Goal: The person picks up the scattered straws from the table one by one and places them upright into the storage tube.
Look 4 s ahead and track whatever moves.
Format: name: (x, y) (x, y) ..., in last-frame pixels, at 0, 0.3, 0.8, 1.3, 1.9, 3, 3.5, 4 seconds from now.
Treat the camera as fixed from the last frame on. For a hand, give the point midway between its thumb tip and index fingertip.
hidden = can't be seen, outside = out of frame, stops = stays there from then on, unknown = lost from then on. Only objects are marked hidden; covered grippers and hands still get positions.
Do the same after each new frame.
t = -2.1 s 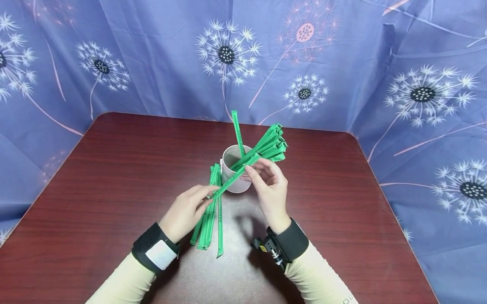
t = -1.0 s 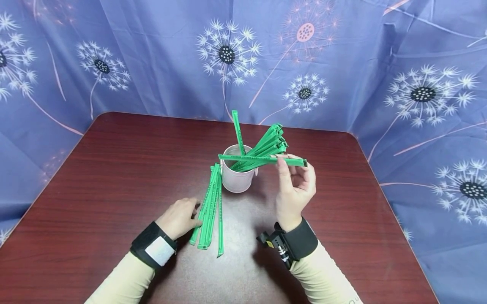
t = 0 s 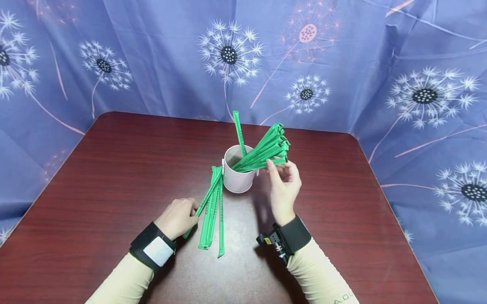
green wrapped straw: (204, 203) (203, 199) (206, 187) (214, 174) (233, 183) (267, 168) (267, 167) (260, 167)
left hand: (198, 214) (196, 212) (195, 209) (202, 200) (212, 198) (225, 223) (219, 236) (214, 232)
right hand: (274, 162) (270, 162) (270, 166) (261, 167) (247, 169) (285, 160) (282, 160) (270, 161)

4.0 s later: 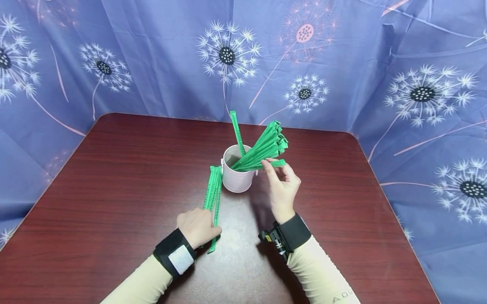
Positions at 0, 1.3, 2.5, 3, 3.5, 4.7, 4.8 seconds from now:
green wrapped straw: (217, 211) (229, 180) (262, 166) (266, 167) (258, 167) hidden hidden
green wrapped straw: hidden hidden (208, 205) (208, 205) (208, 203) (234, 186) (235, 186)
left hand: (213, 231) (211, 204) (207, 215) (207, 217) (206, 216) (218, 203) (219, 204)
right hand: (268, 160) (252, 169) (284, 165) (288, 169) (271, 167) (250, 171) (249, 172)

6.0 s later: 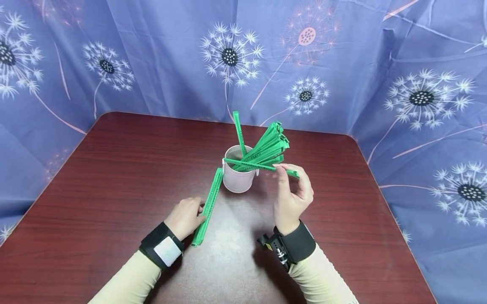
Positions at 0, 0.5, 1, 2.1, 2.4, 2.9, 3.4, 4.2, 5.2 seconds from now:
green wrapped straw: (263, 167) (257, 171) (253, 170) hidden hidden hidden hidden hidden hidden
green wrapped straw: (207, 206) (206, 206) (203, 205) (221, 179) (236, 178) (238, 183) (255, 168) (256, 169) (252, 169)
green wrapped straw: (211, 207) (211, 207) (211, 207) (211, 207) (211, 207) (211, 207) (211, 207) (205, 205) (205, 193)
left hand: (206, 209) (203, 217) (202, 215) (215, 201) (223, 199) (216, 198) (210, 215) (198, 223) (199, 216)
right hand: (281, 166) (266, 167) (259, 167) (253, 167) (250, 168) (259, 168) (284, 164) (269, 165) (260, 167)

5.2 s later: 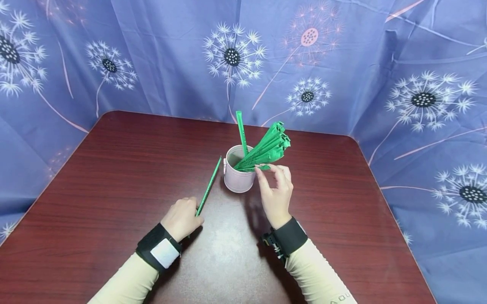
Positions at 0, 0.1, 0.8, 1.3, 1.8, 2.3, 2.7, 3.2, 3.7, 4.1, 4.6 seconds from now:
green wrapped straw: (207, 193) (207, 188) (218, 165) (238, 178) (250, 174) (264, 167) (273, 167) (264, 164) (254, 166) (251, 166) hidden
left hand: (200, 216) (201, 213) (210, 194) (222, 194) (231, 179) (241, 163) stops
right hand: (262, 167) (262, 168) (252, 175) (257, 168) (261, 172) (280, 168) (289, 170) (276, 166) (262, 166) (259, 168) unknown

